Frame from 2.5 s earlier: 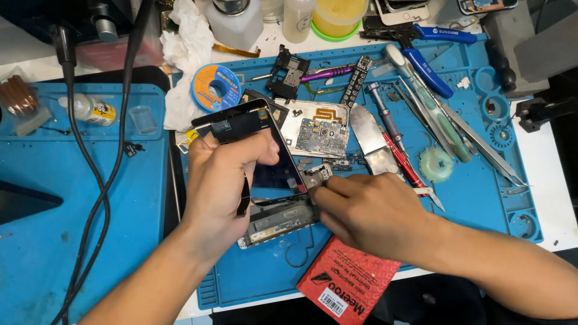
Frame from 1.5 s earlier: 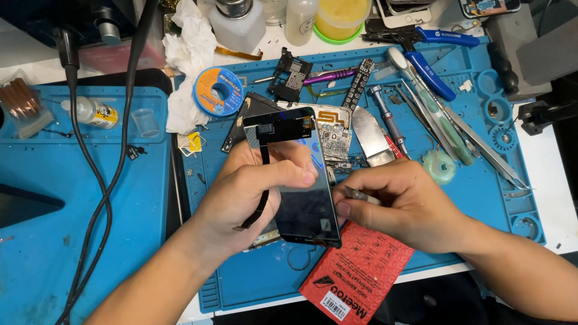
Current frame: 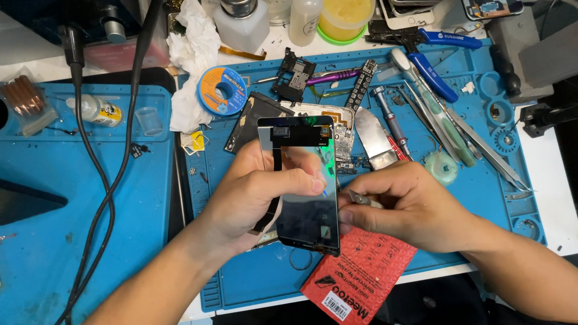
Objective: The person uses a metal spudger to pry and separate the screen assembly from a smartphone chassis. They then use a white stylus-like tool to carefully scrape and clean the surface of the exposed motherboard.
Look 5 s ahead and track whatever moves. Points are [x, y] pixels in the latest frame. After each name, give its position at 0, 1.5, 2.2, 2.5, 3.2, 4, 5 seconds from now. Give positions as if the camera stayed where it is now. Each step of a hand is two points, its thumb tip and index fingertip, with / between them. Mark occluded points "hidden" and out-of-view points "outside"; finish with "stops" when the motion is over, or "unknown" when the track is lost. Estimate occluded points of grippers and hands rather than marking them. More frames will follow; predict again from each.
phone screen assembly with white bezel: [301, 183] [296, 172] [305, 175] [308, 177] [306, 182] [309, 189] [304, 180]
left hand: [322, 185]/[312, 184] [326, 175]/[316, 179] [328, 180]/[319, 184] [329, 182]/[319, 190] [329, 184]/[320, 188] [329, 194]/[321, 193] [329, 182]/[319, 184]
right hand: [341, 215]/[341, 228] [354, 189]/[340, 178] [356, 196]/[343, 181] [357, 196]/[348, 188] [354, 198]/[352, 202] [354, 207]/[351, 213] [356, 191]/[349, 183]

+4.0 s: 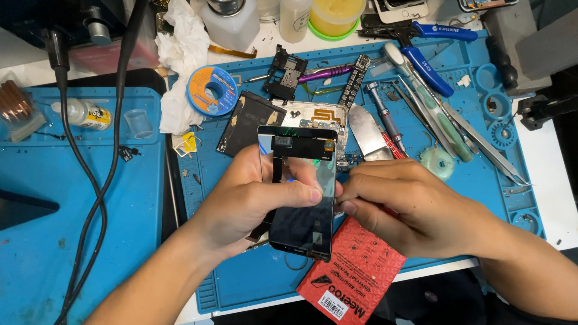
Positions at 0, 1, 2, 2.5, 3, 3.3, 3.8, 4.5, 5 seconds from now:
phone screen assembly with white bezel: [300, 190] [295, 180] [297, 183] [298, 185] [297, 184] [292, 176] [294, 177] [297, 185] [299, 187]
slim metal blade tool with pale handle: [348, 205] hidden [401, 177] [401, 177] [400, 178] hidden hidden hidden hidden
left hand: [320, 194]/[312, 194] [320, 183]/[310, 185] [319, 184]/[310, 186] [321, 188]/[310, 189] [319, 184]/[309, 186] [317, 178]/[308, 182] [319, 181]/[308, 182] [320, 185]/[306, 189] [319, 189]/[310, 190]
right hand: [346, 207]/[343, 213] [348, 191]/[341, 182] [342, 191]/[359, 200] [344, 196]/[365, 205] [344, 194]/[363, 203] [342, 193]/[335, 185] [343, 196]/[351, 204] [344, 202]/[351, 206] [348, 203]/[351, 207]

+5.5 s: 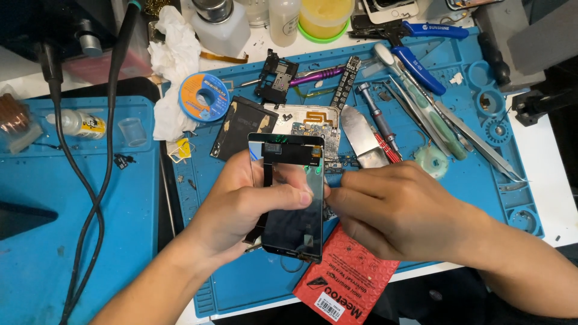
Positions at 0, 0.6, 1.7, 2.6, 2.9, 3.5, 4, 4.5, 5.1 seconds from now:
phone screen assembly with white bezel: [291, 194] [287, 189] [259, 159] [261, 160] [268, 172] [275, 196] [278, 201] [309, 231] [285, 177]
slim metal blade tool with pale handle: hidden [357, 194] hidden hidden hidden hidden hidden hidden [364, 144]
left hand: [309, 196]/[298, 196] [307, 191]/[297, 186] [298, 171]/[284, 159] [301, 170]/[285, 148] [305, 175]/[304, 156] [309, 192]/[304, 176] [309, 194]/[300, 184] [320, 247]/[330, 224] [301, 183]/[297, 174]
right hand: [338, 211]/[339, 210] [328, 207]/[334, 205] [340, 192]/[330, 159] [339, 187]/[330, 158] [339, 189]/[331, 158] [337, 190]/[331, 161] [340, 187]/[334, 162] [337, 163]/[328, 135] [365, 153]/[353, 133]

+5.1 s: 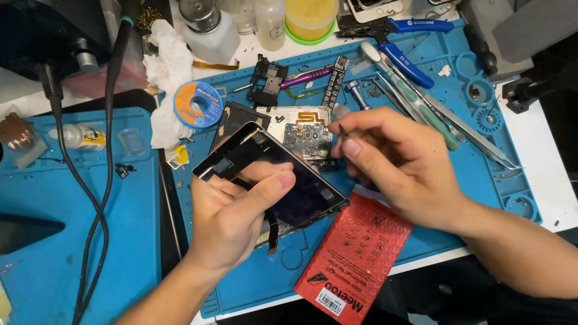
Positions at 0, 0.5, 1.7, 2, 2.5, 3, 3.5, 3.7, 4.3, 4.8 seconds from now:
phone screen assembly with white bezel: [273, 176] [286, 186] [266, 164] [266, 146] [270, 150] [275, 134] stops
slim metal blade tool with pale handle: [348, 140] [364, 166] [354, 194] [364, 188] [364, 205] [376, 173] [376, 162] stops
left hand: [289, 181]/[284, 173] [304, 185]/[303, 181] [260, 150]/[215, 109] [258, 146]/[198, 93] [319, 210]/[198, 91] [282, 171]/[199, 90] [272, 158]/[195, 93] [275, 161]/[190, 90] [278, 165]/[196, 86] [280, 162]/[194, 85]
right hand: [349, 149]/[337, 130] [333, 181]/[324, 154] [330, 224]/[316, 190] [330, 208]/[319, 179] [328, 212]/[319, 187] [347, 185]/[331, 158] [351, 158]/[332, 140] [351, 157]/[336, 144] [353, 166]/[342, 155] [354, 159]/[342, 150]

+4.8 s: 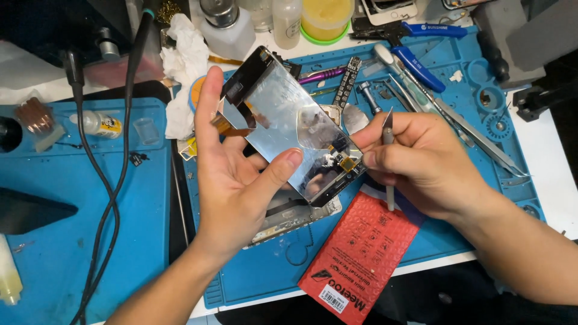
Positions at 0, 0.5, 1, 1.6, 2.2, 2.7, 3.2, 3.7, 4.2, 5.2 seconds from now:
phone screen assembly with white bezel: [288, 126] [281, 125] [278, 142] [299, 122] [303, 123] [306, 124] [302, 124] [300, 126] [290, 143] [296, 163]
slim metal blade tool with pale handle: [389, 160] [383, 155] [376, 144] [384, 153] [384, 154] [383, 159] [379, 161] [376, 161] [365, 165] [363, 158]
left hand: [296, 155]/[217, 76] [293, 160]/[269, 111] [309, 175]/[273, 121] [281, 146]/[270, 129] [280, 147]/[274, 143] [279, 146]/[280, 140] [271, 143]/[274, 138] [268, 141]/[271, 133] [299, 159]/[297, 129] [304, 162]/[306, 126]
right hand: [366, 158]/[354, 148] [355, 146]/[346, 138] [350, 142]/[345, 130] [347, 155]/[349, 156] [353, 148]/[355, 155] [355, 141]/[356, 151] [348, 142]/[354, 145] [349, 151]/[353, 154] [334, 169]/[342, 166] [345, 157]/[345, 149]

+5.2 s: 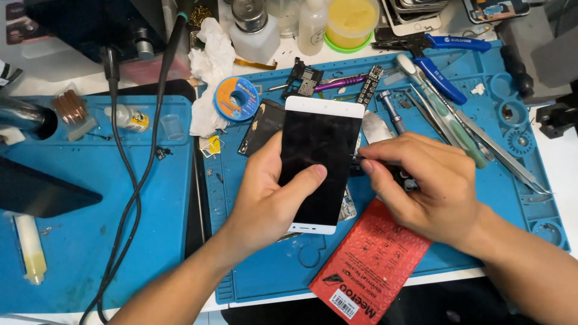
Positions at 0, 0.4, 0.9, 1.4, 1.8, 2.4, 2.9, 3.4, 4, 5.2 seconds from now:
phone screen assembly with white bezel: [318, 165] [300, 150] [288, 141] [279, 131] [281, 132] [288, 138] [296, 147] [299, 151] [304, 152] [324, 176]
slim metal blade tool with pale handle: [384, 164] [378, 187] [395, 175] [392, 170] [355, 169] [360, 163] [370, 170] [384, 152] [385, 158] [380, 183]
left hand: [326, 165]/[329, 130] [310, 147]/[310, 117] [301, 141]/[291, 108] [287, 137]/[278, 97] [291, 141]/[289, 104] [299, 147]/[298, 112] [311, 155]/[311, 160] [313, 156]/[318, 151] [321, 157]/[327, 131] [279, 126]/[362, 137]
right hand: [367, 163]/[366, 155] [351, 188]/[345, 180] [346, 189]/[345, 180] [351, 175]/[351, 172] [352, 178]/[345, 166] [349, 169]/[348, 154] [346, 180]/[341, 165] [355, 161]/[354, 150] [353, 168]/[354, 150] [349, 192]/[339, 181]

